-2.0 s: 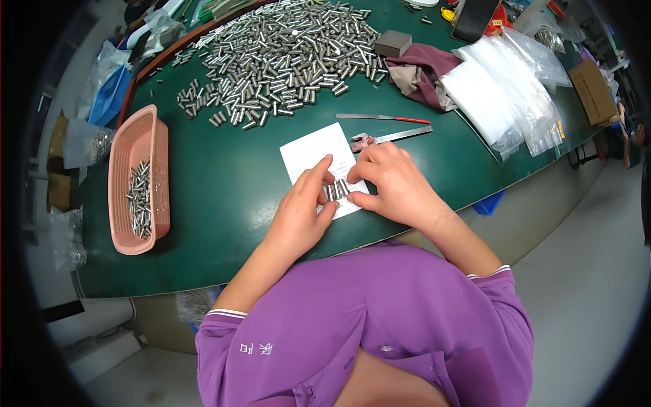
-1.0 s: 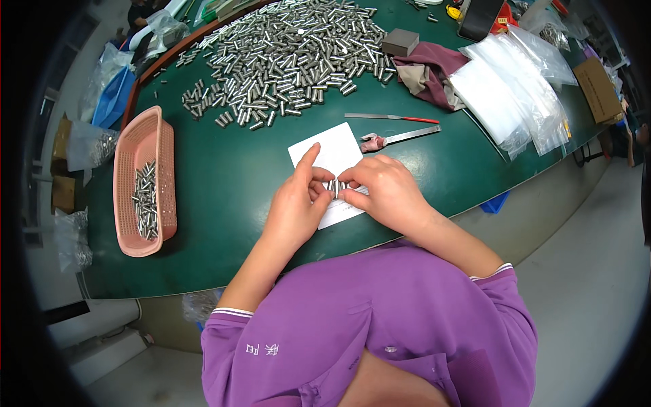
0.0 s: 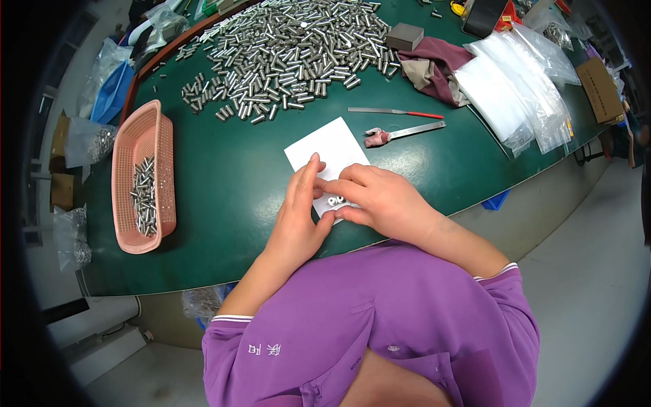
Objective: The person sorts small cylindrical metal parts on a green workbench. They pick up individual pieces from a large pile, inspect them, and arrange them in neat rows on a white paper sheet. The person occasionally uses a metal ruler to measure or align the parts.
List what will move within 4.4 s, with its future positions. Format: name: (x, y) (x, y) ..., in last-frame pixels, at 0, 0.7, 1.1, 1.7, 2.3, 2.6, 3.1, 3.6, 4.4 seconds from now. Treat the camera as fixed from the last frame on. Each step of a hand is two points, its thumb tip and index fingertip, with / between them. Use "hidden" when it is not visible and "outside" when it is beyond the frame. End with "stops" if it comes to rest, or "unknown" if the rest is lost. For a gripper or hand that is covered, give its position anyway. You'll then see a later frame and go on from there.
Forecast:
first bunch of steel pins: (337, 200) (350, 164) (379, 148) (359, 155) (152, 180) hidden hidden hidden hidden
handful of steel pins: hidden hidden hidden hidden hidden hidden hidden (291, 33) (289, 46)
left hand: (330, 210)/(317, 152) (307, 202)/(283, 151) (312, 204)/(295, 156) (314, 191)/(321, 168) (138, 172)/(155, 160) (129, 166)/(128, 160) (284, 73)/(264, 51) (290, 59)/(265, 26) (289, 59)/(286, 41)
right hand: (343, 213)/(334, 194) (356, 166)/(351, 152) (386, 129)/(366, 142) (363, 149)/(352, 144) (358, 157)/(351, 143) (368, 116)/(363, 99) (316, 60)/(308, 30) (315, 46)/(311, 8) (296, 60)/(286, 38)

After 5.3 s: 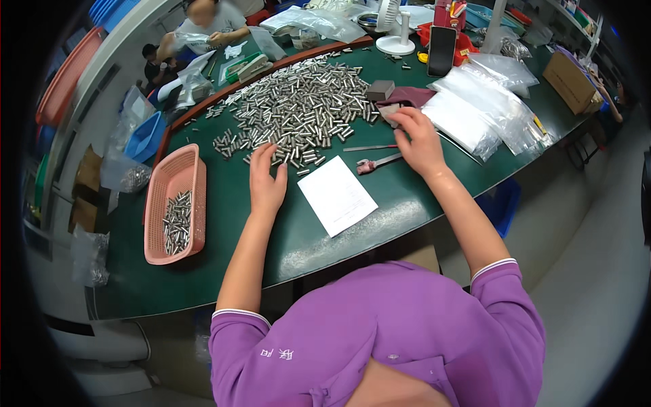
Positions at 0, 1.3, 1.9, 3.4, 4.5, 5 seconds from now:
second bunch of steel pins: hidden hidden hidden (315, 166) (337, 205) (335, 204)
left hand: (281, 166)/(275, 146) (279, 165)/(272, 151) (291, 172)/(296, 162) (304, 174)/(299, 164) (332, 218)/(330, 199) (319, 219)/(327, 177)
right hand: (400, 132)/(392, 117) (433, 131)/(434, 117) (328, 151)/(325, 151) (324, 168)/(314, 161) (349, 207)/(340, 192) (351, 207)/(338, 191)

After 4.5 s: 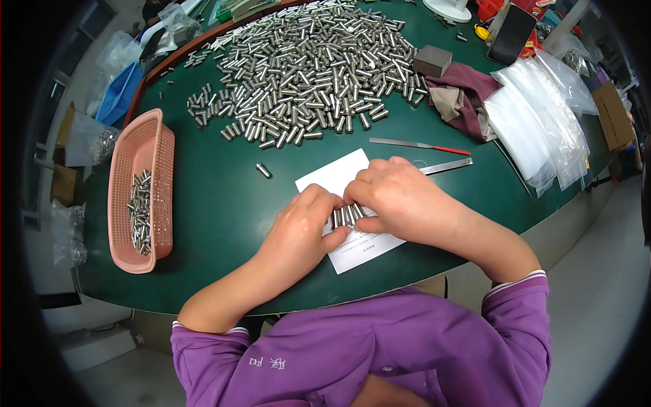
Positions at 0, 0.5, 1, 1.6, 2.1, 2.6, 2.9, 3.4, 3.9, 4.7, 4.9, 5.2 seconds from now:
second bunch of steel pins: (348, 215) (345, 214) (340, 214) (353, 213) (358, 211) (356, 213) (358, 210) stops
single steel pin: hidden hidden hidden hidden hidden (348, 217) (348, 213) (322, 175) stops
flat metal file with red handle: (421, 146) (421, 146) (421, 146) (421, 146) (421, 146) (421, 146) (421, 146) (392, 144) (393, 142) (367, 161) (365, 160) (361, 165)
left hand: (339, 233)/(340, 206) (321, 232)/(340, 178) (305, 225)/(338, 174) (322, 229)/(347, 177) (317, 223)/(334, 162) (348, 236)/(343, 199) (350, 224)/(342, 196) (317, 184)/(321, 163) stops
right hand: (365, 222)/(356, 200) (367, 223)/(354, 201) (379, 206)/(363, 196) (387, 187)/(384, 191) (389, 191)/(384, 195) (395, 172)/(386, 173) (406, 145)/(399, 140) (411, 140)/(413, 132) (408, 142)/(416, 138) (374, 161)/(380, 147) (373, 160)/(378, 145) (370, 165)/(375, 147)

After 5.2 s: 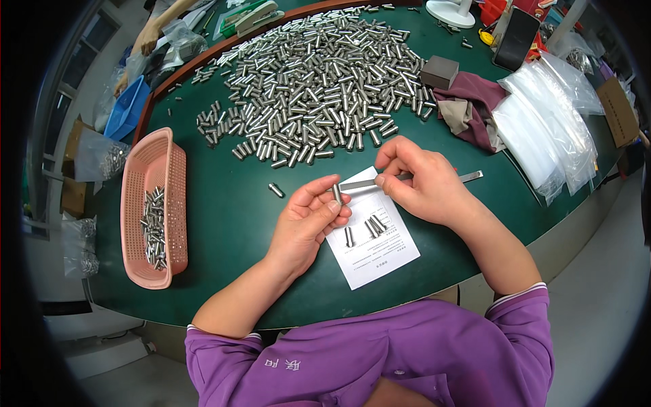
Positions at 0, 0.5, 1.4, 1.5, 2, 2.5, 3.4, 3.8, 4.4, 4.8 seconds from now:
flat metal file with red handle: (372, 182) (363, 192) (341, 203) (352, 197) (350, 196) (378, 177) (360, 193) (379, 170) (370, 185) (368, 194)
left hand: (333, 202)/(335, 178) (340, 207)/(342, 185) (344, 206)/(348, 187) (340, 206)/(345, 187) (343, 208)/(345, 188) (338, 200)/(341, 181) (342, 202)/(343, 185) (335, 199)/(339, 179) (341, 204)/(338, 176) (343, 211)/(339, 183)
right hand: (381, 182)/(385, 164) (372, 189)/(377, 172) (359, 197)/(362, 179) (367, 192)/(370, 172) (361, 194)/(366, 175) (387, 175)/(394, 159) (370, 191)/(375, 171) (388, 170)/(393, 153) (379, 183)/(384, 165) (371, 192)/(374, 172)

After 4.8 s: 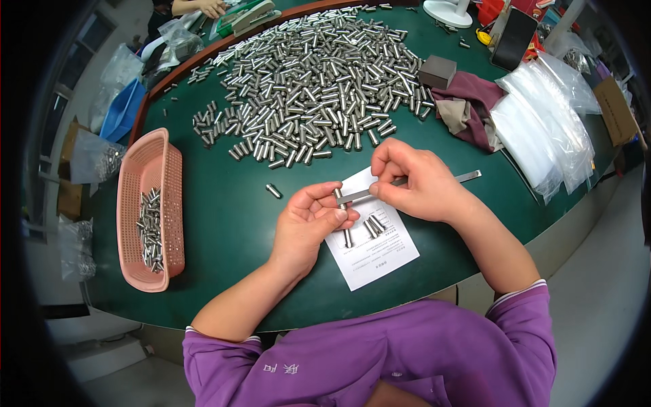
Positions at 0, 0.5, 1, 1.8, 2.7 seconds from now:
single steel pin: (340, 198) (334, 192) (333, 191) (342, 201) (326, 199)
flat metal file with red handle: (366, 193) (380, 164) (377, 164) (364, 191) (392, 153)
left hand: (341, 210)/(337, 182) (334, 201)/(333, 175) (330, 198)/(331, 175) (341, 210)/(341, 187) (326, 212)/(325, 184)
right hand: (370, 191)/(373, 171) (391, 163)/(398, 144) (387, 164)/(396, 145) (370, 189)/(375, 169) (403, 149)/(403, 139)

